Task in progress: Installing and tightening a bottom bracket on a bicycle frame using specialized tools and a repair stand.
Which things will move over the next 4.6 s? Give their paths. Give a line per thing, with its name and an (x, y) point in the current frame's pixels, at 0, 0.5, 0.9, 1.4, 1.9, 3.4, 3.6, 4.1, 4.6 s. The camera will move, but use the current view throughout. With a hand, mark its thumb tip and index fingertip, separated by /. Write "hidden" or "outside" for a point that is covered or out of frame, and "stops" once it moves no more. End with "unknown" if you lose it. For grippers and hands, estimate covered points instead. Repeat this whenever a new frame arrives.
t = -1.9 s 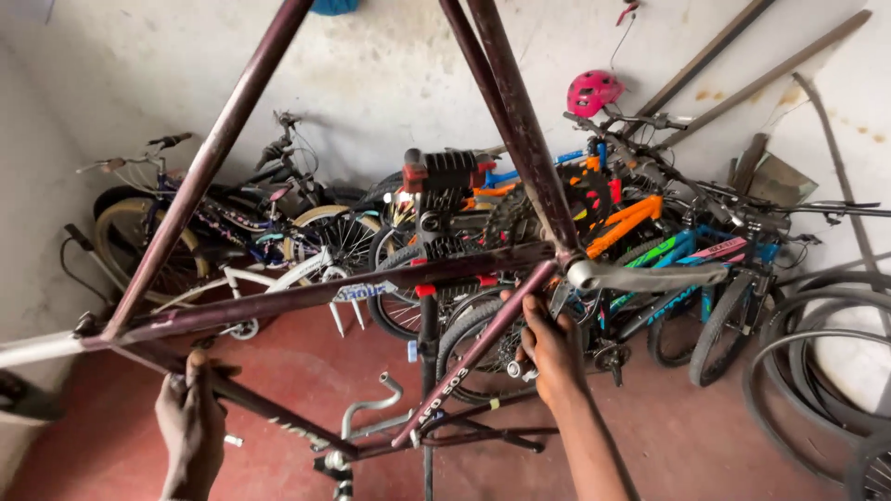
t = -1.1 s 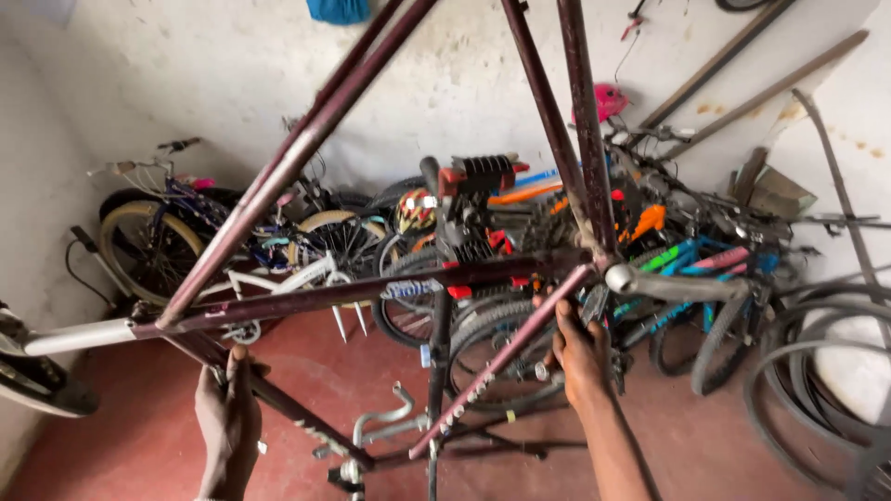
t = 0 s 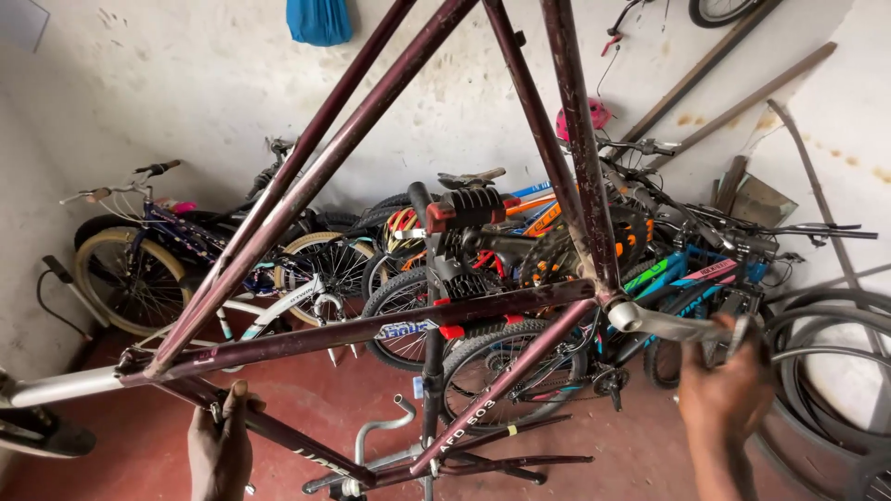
silver crank arm: (675, 326) (619, 352) (624, 337) (632, 333) stops
socket wrench: (738, 337) (601, 422) (630, 410) (584, 463) (545, 423) (556, 483) (551, 486) (582, 463) (579, 436)
large L-shaped hex key: (219, 413) (222, 412) (224, 426) (341, 446) (475, 469) (502, 469) (500, 468) (525, 456) (528, 438)
left hand: (240, 380)/(256, 404) (243, 383)/(262, 407) (243, 394)/(269, 408) (345, 438)/(375, 467) (514, 462)/(497, 453) (534, 465)/(531, 496) (526, 468)/outside (544, 441)/(543, 480) (550, 409)/(556, 449)
right hand: (695, 334)/(719, 316) (578, 388)/(583, 402) (603, 382)/(611, 387) (614, 410)/(584, 419) (535, 401)/(503, 414) (574, 455)/(546, 447) (572, 454)/(543, 459) (602, 427)/(573, 451) (583, 439)/(553, 422)

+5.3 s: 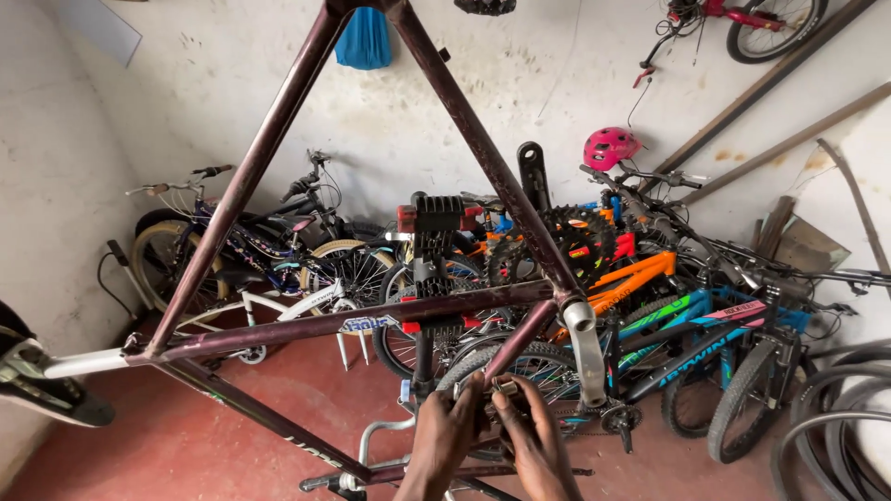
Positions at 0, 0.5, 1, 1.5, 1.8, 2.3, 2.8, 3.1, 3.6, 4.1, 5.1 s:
socket wrench: (504, 392) (505, 414) (511, 414) (538, 421) (546, 414) (546, 412) (552, 409) (561, 399) (562, 380) (560, 375) (574, 382)
left hand: (483, 375)/(486, 408) (506, 408)/(505, 400) (499, 417)/(507, 408) (518, 402)/(526, 414) (551, 428)/(532, 409) (535, 417)/(526, 408) (530, 403)/(526, 398) (526, 390)/(533, 392) (525, 370)/(522, 395) (526, 369)/(530, 381) (544, 373)/(551, 387)
right hand: (499, 394)/(492, 381) (516, 414)/(522, 380) (521, 424)/(527, 404) (539, 432)/(549, 410) (557, 430)/(563, 412) (544, 430)/(553, 416) (553, 427)/(562, 411) (561, 416)/(574, 405) (559, 400)/(575, 381) (556, 395)/(574, 379) (571, 403)/(590, 384)

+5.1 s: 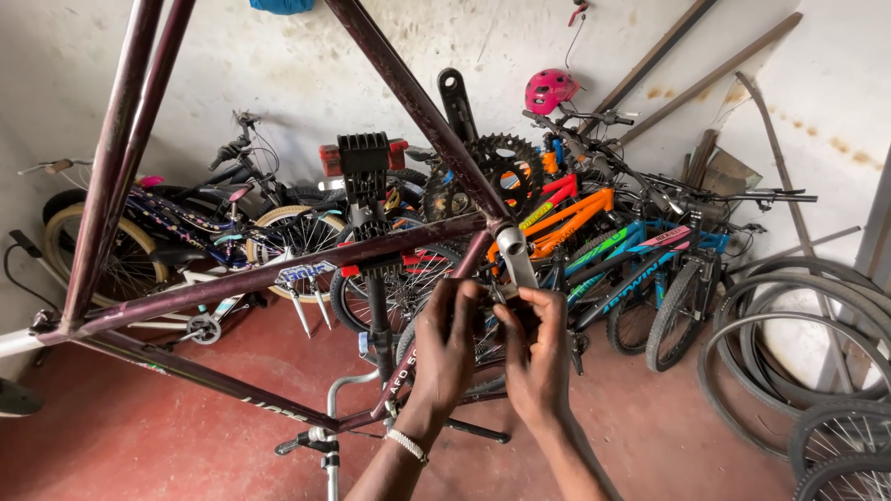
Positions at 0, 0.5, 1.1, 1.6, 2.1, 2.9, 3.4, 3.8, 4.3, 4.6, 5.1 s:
silver crank arm: (517, 259) (517, 259) (517, 259) (517, 259) (517, 259) (517, 259) (517, 259) (517, 259) (517, 259) (507, 247) (500, 268)
socket wrench: (505, 294) (514, 299) (518, 304) (510, 294) (514, 290) (523, 275) (519, 277) (528, 273) (535, 285) (533, 278) (534, 276)
left hand: (476, 286)/(484, 299) (475, 284)/(493, 299) (495, 301)/(497, 300) (478, 279)/(488, 287) (477, 262)/(487, 278) (489, 259)/(499, 271) (468, 257)/(494, 277) (497, 271)/(506, 271) (481, 261)/(493, 277) (512, 274)/(524, 260) (558, 297)/(517, 265)
right hand: (504, 312)/(520, 294) (510, 317)/(525, 299) (515, 318)/(532, 301) (506, 311)/(522, 293) (509, 305)/(527, 288) (520, 291)/(537, 275) (512, 293)/(530, 276) (524, 286)/(545, 269) (516, 300)/(539, 267) (526, 285)/(525, 257) (538, 281)/(516, 239)

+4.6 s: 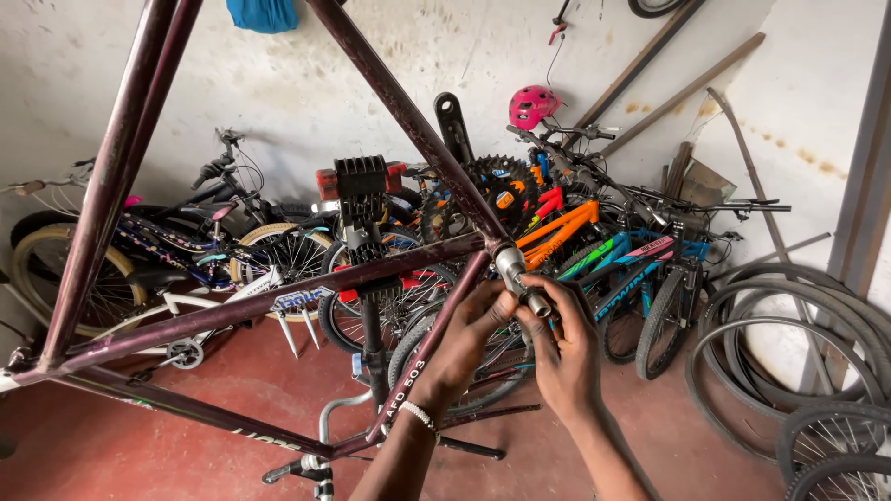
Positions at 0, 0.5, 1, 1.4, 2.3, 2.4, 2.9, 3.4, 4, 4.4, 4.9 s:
silver crank arm: (510, 271) (503, 292) (498, 278) (494, 282) (468, 299) stops
socket wrench: (535, 301) (535, 298) (535, 287) (531, 288) (535, 284) (534, 285) (529, 285) stops
large L-shaped hex key: hidden hidden hidden hidden (358, 278) (349, 278) (325, 246) (336, 228) (348, 185) (361, 188) (363, 201)
left hand: (514, 298)/(523, 281) (563, 320)/(516, 286) (551, 320)/(481, 269) (542, 314)/(474, 258) (267, 237)/(267, 232) (243, 245)/(247, 241) (235, 197)/(237, 211) (338, 250)/(344, 253) (373, 216)/(358, 199) (376, 221)/(363, 210) (376, 231)/(375, 222)
right hand: (528, 308)/(525, 280) (539, 303)/(516, 261) (543, 279)/(537, 268) (535, 274)/(534, 263) (536, 277)/(537, 265) (537, 279)/(539, 267) (534, 282)/(535, 275) (531, 280)/(533, 276) stops

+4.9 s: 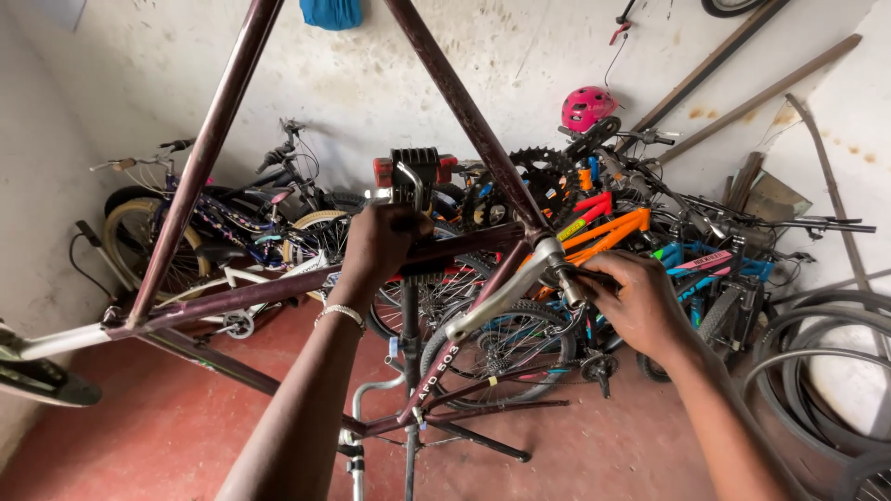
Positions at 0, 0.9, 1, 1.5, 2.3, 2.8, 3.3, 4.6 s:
silver crank arm: (504, 292) (504, 292) (504, 292) (527, 275) (545, 269) (554, 271) (561, 268) (565, 267)
left hand: (426, 222)/(426, 213) (439, 200)/(424, 202) (434, 214)/(423, 222) (605, 312)/(535, 260) (602, 308)/(546, 270) (606, 309)/(556, 287) (611, 302)/(555, 282) (611, 295)/(554, 290)
right hand: (571, 275)/(572, 275) (578, 278)/(567, 279) (579, 278)/(566, 278) (574, 294)/(575, 280) (593, 271)/(579, 263) (563, 313)/(561, 277) (582, 297)/(584, 275) (573, 290)/(564, 302)

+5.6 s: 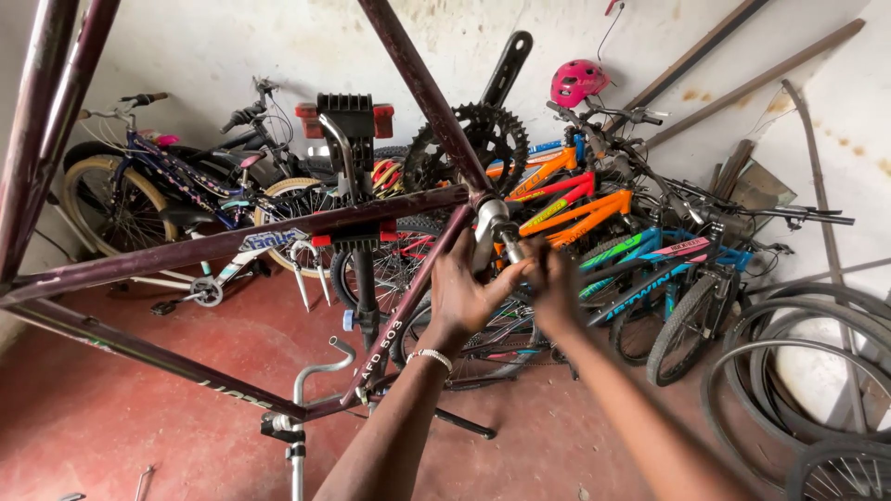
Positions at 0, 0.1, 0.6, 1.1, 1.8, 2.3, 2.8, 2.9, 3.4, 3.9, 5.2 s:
left hand: (534, 267)/(488, 254) (536, 263)/(487, 250) (538, 263)/(487, 250) (535, 260)/(488, 240) (533, 270)/(477, 234) (531, 271)/(470, 208) (520, 266)/(465, 206) (521, 270)/(466, 208) (519, 271)/(463, 216) (514, 277)/(461, 218) (532, 261)/(471, 208)
right hand: (523, 247)/(526, 254) (517, 260)/(518, 268) (530, 229)/(552, 221) (525, 222)/(549, 214) (496, 264)/(489, 264) (529, 239)/(543, 241) (519, 213)/(531, 194) (517, 210)/(528, 192) (518, 222)/(539, 212) (504, 260)/(497, 267) (528, 228)/(554, 216)

